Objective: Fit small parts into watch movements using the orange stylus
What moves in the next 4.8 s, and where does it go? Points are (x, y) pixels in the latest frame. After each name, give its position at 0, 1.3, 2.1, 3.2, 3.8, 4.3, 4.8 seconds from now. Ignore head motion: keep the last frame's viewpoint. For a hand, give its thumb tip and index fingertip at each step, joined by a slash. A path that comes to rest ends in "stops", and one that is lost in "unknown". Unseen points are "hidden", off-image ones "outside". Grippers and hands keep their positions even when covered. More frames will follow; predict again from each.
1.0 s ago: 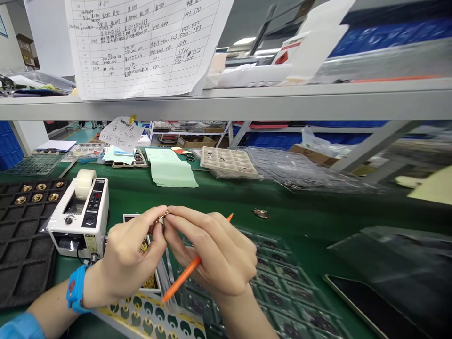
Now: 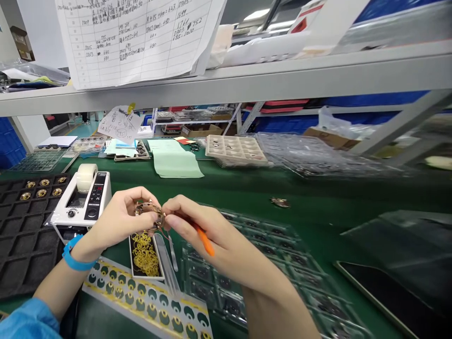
orange stylus: (202, 236) (196, 198) (214, 216) (221, 214) (219, 217) (211, 217) (216, 220)
rose-gold watch case: (150, 217) (152, 196) (209, 178) (163, 212) (164, 214) (162, 210) (166, 214)
left hand: (161, 221)/(157, 211) (148, 196)/(159, 195) (70, 234)/(76, 243) (162, 213)/(152, 232) (159, 213)/(150, 230) (153, 209)/(143, 225) (165, 212)/(178, 205)
right hand: (165, 213)/(165, 228) (164, 190)/(168, 216) (210, 182)/(198, 189) (185, 205)/(178, 223) (181, 207)/(179, 226) (174, 206)/(177, 224) (175, 206)/(177, 226)

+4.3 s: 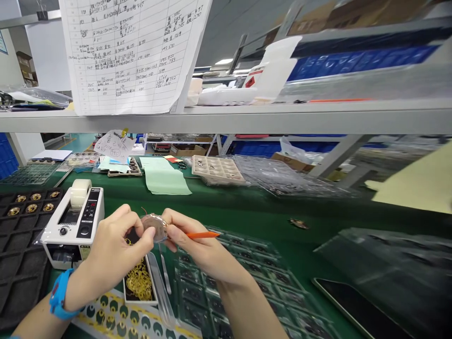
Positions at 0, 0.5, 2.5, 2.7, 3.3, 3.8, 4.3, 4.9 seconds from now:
orange stylus: (197, 235) (201, 238) (216, 200) (231, 196) (300, 251) (192, 237) (206, 244) (191, 223)
rose-gold watch case: (154, 228) (157, 233) (175, 206) stops
rose-gold watch case: (49, 206) (49, 206) (45, 205) (45, 181) (144, 212) (137, 210) (134, 203) (137, 206)
left hand: (145, 227)/(136, 242) (157, 230)/(168, 223) (52, 197)/(46, 203) (50, 173)/(44, 181) (144, 206)/(148, 195) (132, 200)/(137, 197) (129, 197)/(133, 188) (136, 201)/(137, 196)
right hand: (165, 224)/(168, 242) (166, 224)/(168, 244) (202, 187)/(197, 196) (215, 184)/(214, 201) (254, 227)/(213, 239) (166, 228)/(153, 228) (170, 231)/(161, 227) (165, 218)/(157, 218)

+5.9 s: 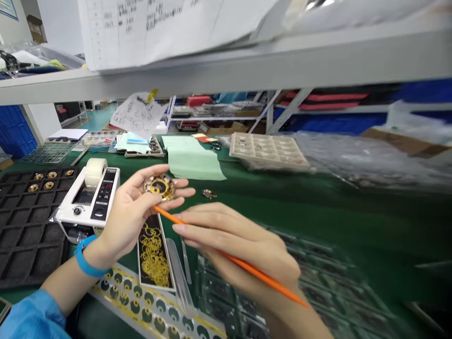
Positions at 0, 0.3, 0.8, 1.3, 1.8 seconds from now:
orange stylus: (227, 255) (338, 280) (221, 269) hidden (213, 248)
rose-gold watch case: (160, 188) (160, 193) (164, 200) (163, 206) (167, 209)
left hand: (166, 193)/(168, 171) (169, 204)/(171, 172) (176, 213)/(173, 180) (182, 205)/(178, 191) (180, 205)/(187, 199)
right hand: (182, 235)/(168, 241) (221, 231)/(218, 230) (185, 230)/(169, 225) (276, 231)/(262, 225) (199, 221)/(186, 228)

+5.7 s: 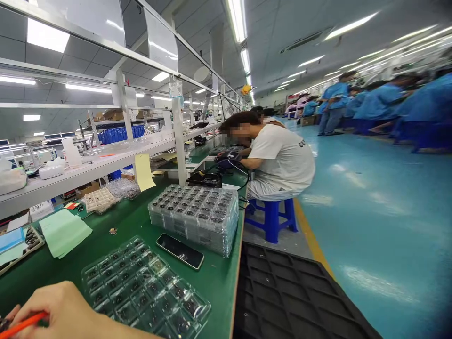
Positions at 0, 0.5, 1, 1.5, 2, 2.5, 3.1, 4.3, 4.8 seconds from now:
orange stylus: (25, 324) (36, 311) (46, 297) (56, 290) (51, 305) (46, 317) (40, 326) outside outside
small dark grey watch insert: hidden hidden (17, 326) (22, 334) outside outside hidden hidden hidden

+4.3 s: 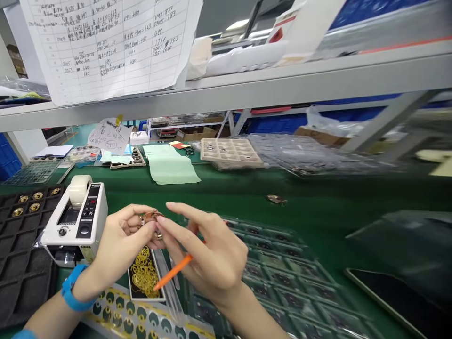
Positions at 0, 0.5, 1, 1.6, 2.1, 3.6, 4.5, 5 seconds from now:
orange stylus: (178, 267) (191, 281) (199, 279) (191, 266) (176, 254) (204, 266) (181, 225) (199, 233)
rose-gold watch case: (153, 224) (154, 229) (158, 234) (155, 228) (146, 225) (146, 228) (156, 222) (167, 220)
left hand: (167, 223)/(158, 218) (160, 229)/(165, 215) (155, 234)/(169, 221) (154, 230)/(164, 220) (150, 222)/(150, 228) (157, 231)/(156, 232) (150, 218)/(163, 213) (105, 266)/(110, 265)
right hand: (168, 223)/(157, 223) (166, 227)/(156, 224) (168, 234)/(158, 233) (165, 223)/(163, 224) (158, 220)/(157, 218) (161, 230)/(175, 256) (150, 219)/(162, 240) unknown

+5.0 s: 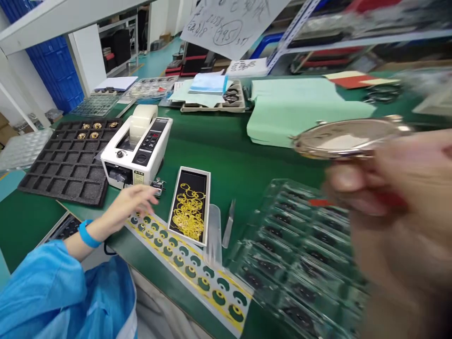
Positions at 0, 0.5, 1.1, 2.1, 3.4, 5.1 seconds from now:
orange stylus: (416, 176) hidden hidden hidden hidden (320, 163)
rose-gold watch case: (301, 151) (383, 139) (295, 175) (281, 182) (248, 202) (304, 153)
left hand: (158, 187)/(159, 190) (139, 175)/(131, 180) (299, 172)/(251, 195) (263, 183)/(232, 200) (285, 234)/(328, 188) unknown

